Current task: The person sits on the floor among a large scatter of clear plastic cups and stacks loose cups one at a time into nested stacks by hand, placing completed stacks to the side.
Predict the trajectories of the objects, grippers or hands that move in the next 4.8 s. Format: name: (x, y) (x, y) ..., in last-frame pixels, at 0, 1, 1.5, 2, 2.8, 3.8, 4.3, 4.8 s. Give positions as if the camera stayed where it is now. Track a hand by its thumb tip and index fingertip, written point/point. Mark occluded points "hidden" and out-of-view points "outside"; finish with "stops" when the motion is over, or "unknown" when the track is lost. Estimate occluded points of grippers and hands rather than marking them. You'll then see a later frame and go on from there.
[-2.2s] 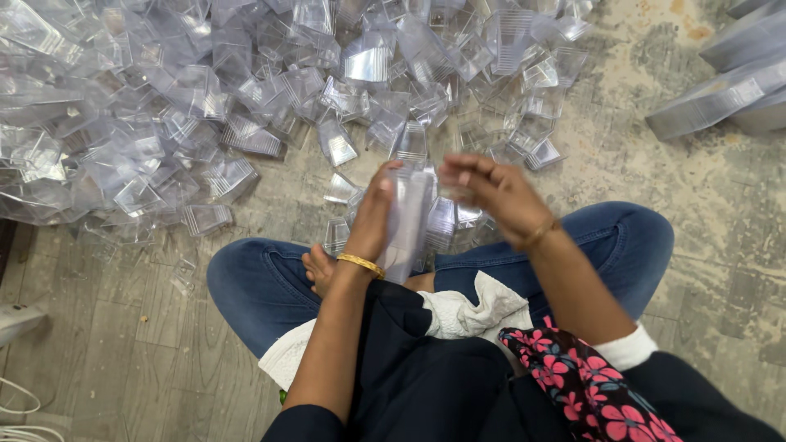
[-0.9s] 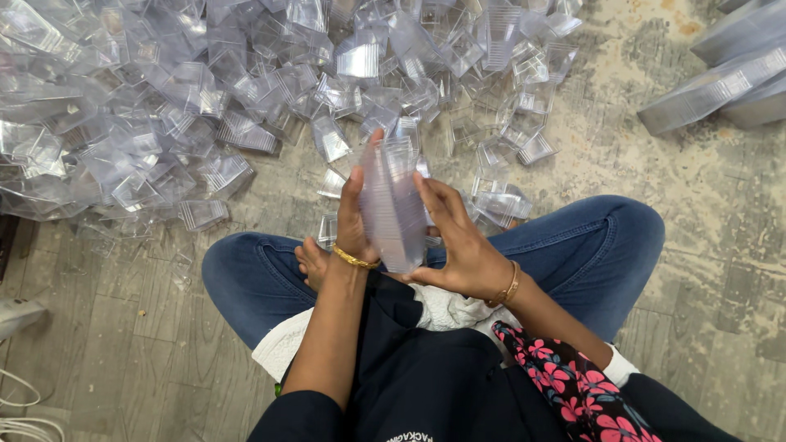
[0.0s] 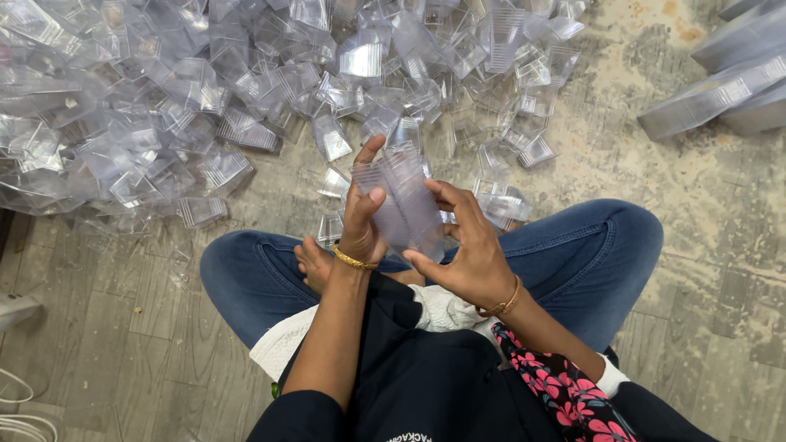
stack of clear plastic cups: (403, 204) (426, 251) (413, 244) (413, 236) (404, 243) (500, 189) (735, 101) (736, 104)
left hand: (378, 194)/(381, 139) (415, 205)/(443, 186) (390, 190)/(416, 166) (375, 175)/(410, 158) (387, 191)/(418, 185) (396, 177)/(408, 163) (329, 204)/(316, 188) (350, 203)/(304, 193)
right hand: (407, 257)/(430, 179) (483, 217)/(469, 207) (685, 241)/(684, 226) (734, 232)/(735, 205) (497, 139)/(508, 134) (498, 202)/(528, 150) (698, 85)/(712, 101) (579, 153)/(569, 142)

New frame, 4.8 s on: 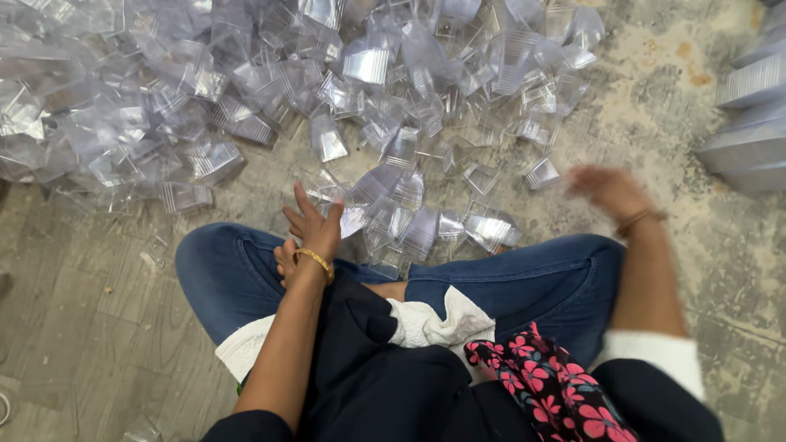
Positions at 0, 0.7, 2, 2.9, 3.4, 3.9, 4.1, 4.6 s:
stack of clear plastic cups: hidden hidden hidden (362, 197) (383, 204) (401, 223) (404, 222) (408, 209)
left hand: (341, 205)/(296, 189) (390, 141)/(372, 116) (389, 196)/(397, 174) (355, 165)/(355, 150) (372, 174)/(386, 174) (405, 207)/(421, 193) (408, 215)/(408, 196) (416, 225)/(416, 184)
right hand: (577, 184)/(568, 170) (465, 178)/(488, 136) (413, 200)/(405, 197) (401, 109)/(397, 101) (497, 152)/(495, 126) (440, 225)/(440, 206) (444, 222)/(434, 208) (440, 220)/(430, 210)

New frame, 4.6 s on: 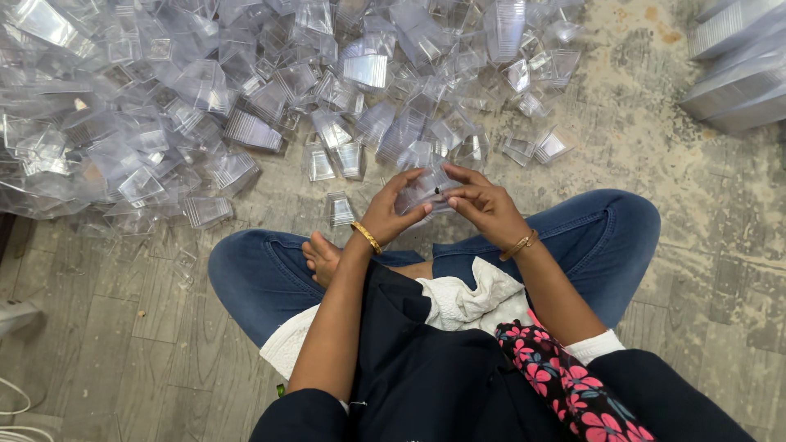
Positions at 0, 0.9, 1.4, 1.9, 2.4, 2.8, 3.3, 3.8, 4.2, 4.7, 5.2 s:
stack of clear plastic cups: (420, 196) (415, 195) (402, 206) (410, 203) (411, 190) (408, 194) (406, 193) (395, 197) (418, 201) (400, 205) (408, 215)
clear plastic cup with dark speck: (440, 188) (473, 187) hidden hidden hidden hidden hidden hidden hidden hidden hidden
clear plastic cup: (516, 150) (516, 150) (516, 150) (516, 150) (505, 135) (497, 124) (490, 113) (419, 169) hidden hidden hidden
left hand: (430, 210)/(424, 172) (423, 203)/(418, 169) (401, 176)/(407, 182) (412, 195)/(416, 179) (407, 184)/(413, 160) (405, 183)/(409, 160) (407, 183)/(408, 159) (391, 187)/(398, 154) (417, 203)/(421, 164) (397, 183)/(399, 168) (409, 185)/(408, 184)
right hand: (453, 202)/(442, 194) (486, 210)/(481, 165) (679, 242)/(718, 186) (758, 224)/outside (493, 160)/(504, 154) (482, 140)/(481, 141) (519, 115)/(519, 106) (435, 162)/(431, 149) (445, 181)/(440, 178) (483, 145)/(480, 142) (530, 141)/(531, 129)

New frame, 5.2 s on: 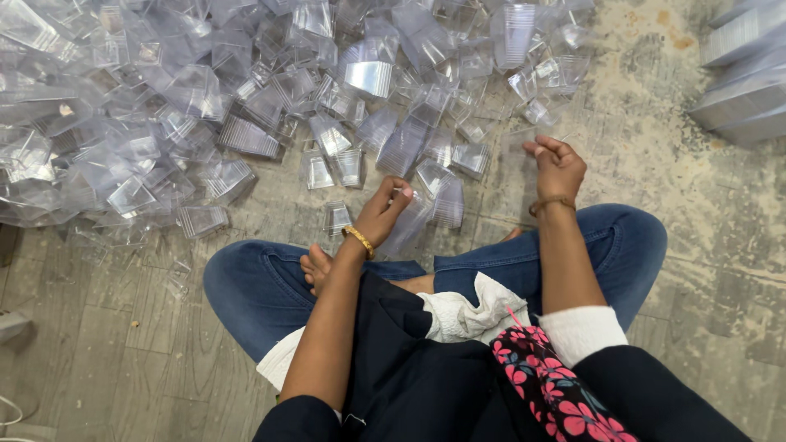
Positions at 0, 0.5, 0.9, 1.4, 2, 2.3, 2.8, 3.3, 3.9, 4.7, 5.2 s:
stack of clear plastic cups: (408, 222) (414, 222) (417, 216) (398, 216) (409, 221) (411, 219) (395, 203) (402, 200) (414, 218) (369, 186) (379, 194)
clear plastic cup: (523, 144) (497, 162) (456, 169) hidden hidden hidden hidden hidden hidden hidden hidden
clear plastic cup: (469, 160) (469, 160) (463, 153) (454, 145) (465, 152) (426, 186) hidden hidden hidden hidden hidden
left hand: (409, 192)/(408, 190) (419, 194)/(419, 180) (420, 197)/(420, 176) (390, 179)/(391, 177) (409, 186)/(413, 171) (403, 182)/(416, 163) (376, 176)/(376, 152) (391, 185)/(373, 151) (403, 195)/(416, 172) (345, 164)/(359, 140) (348, 163)/(375, 146)
right hand: (534, 147)/(534, 135) (507, 154)/(510, 148) (467, 172)/(468, 157) (457, 126)/(457, 118) (479, 145)/(475, 144) (436, 169)/(431, 174) (413, 217)/(423, 171) (417, 227)/(421, 189) (455, 186)/(449, 170) (418, 246)/(417, 242) (480, 136)/(476, 133)

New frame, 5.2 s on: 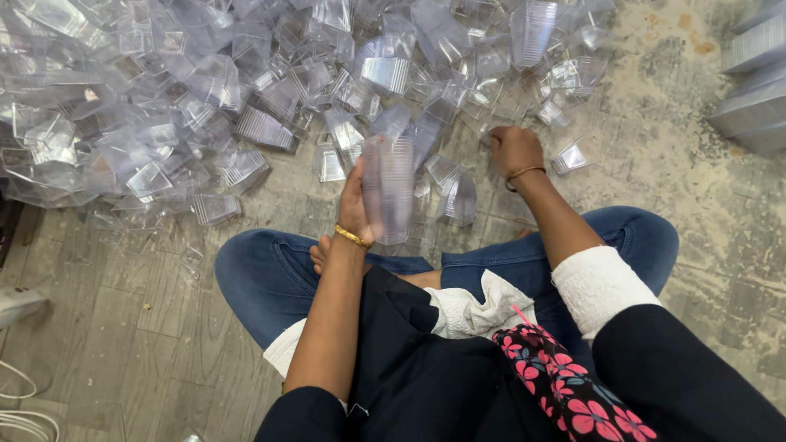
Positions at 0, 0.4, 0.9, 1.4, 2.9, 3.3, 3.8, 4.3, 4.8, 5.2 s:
stack of clear plastic cups: (389, 190) (413, 202) (409, 194) (411, 196) (424, 213) (424, 216) (426, 223) (414, 225) (378, 187) (406, 217)
clear plastic cup: (486, 136) (431, 154) hidden hidden hidden hidden hidden hidden hidden hidden
clear plastic cup: hidden hidden hidden hidden hidden hidden hidden (497, 194) (424, 227) hidden
left hand: (360, 158)/(387, 143) (406, 175)/(412, 149) (404, 179)/(390, 136) (400, 174)/(386, 139) (419, 180)/(438, 184) (416, 180)/(438, 183) (419, 189)/(426, 203) (408, 183)/(425, 190) (351, 158)/(379, 147) (395, 178)/(421, 174)
right hand: (492, 136)/(488, 133) (455, 155)/(443, 158) (409, 224)/(439, 176) (412, 223)/(434, 178) (469, 188)/(463, 185) (484, 177)/(487, 163) (475, 217)/(464, 179) (493, 201)/(485, 175) (434, 246)/(436, 197) (438, 131)/(417, 139)

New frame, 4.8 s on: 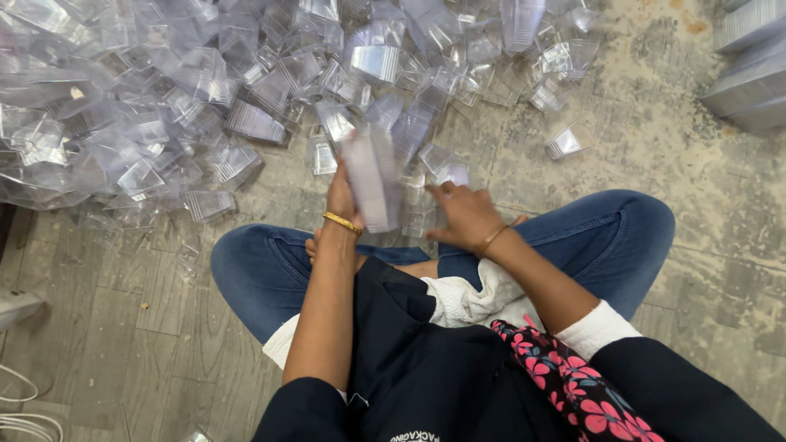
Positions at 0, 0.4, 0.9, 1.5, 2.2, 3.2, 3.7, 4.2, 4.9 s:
stack of clear plastic cups: (372, 179) (401, 208) (410, 206) (415, 218) (376, 183) (400, 204) (396, 195) (656, 106) (737, 108)
clear plastic cup: (342, 203) (342, 203) (342, 203) (342, 203) hidden hidden hidden hidden (395, 143)
left hand: (344, 151)/(372, 139) (389, 170)/(415, 165) (390, 166)/(420, 163) (406, 180)/(425, 193) (346, 146)/(382, 142) (380, 157)/(407, 147) (374, 150)/(404, 145) (350, 157)/(345, 144) (394, 142)/(380, 124)
right hand: (430, 237)/(431, 188) (431, 121)/(409, 130) (436, 139)/(418, 124) (461, 197)/(436, 164) (436, 210)/(441, 171) (454, 126)/(453, 119) (429, 199)/(402, 166) (633, 122)/(652, 110) (663, 98)/(665, 93)

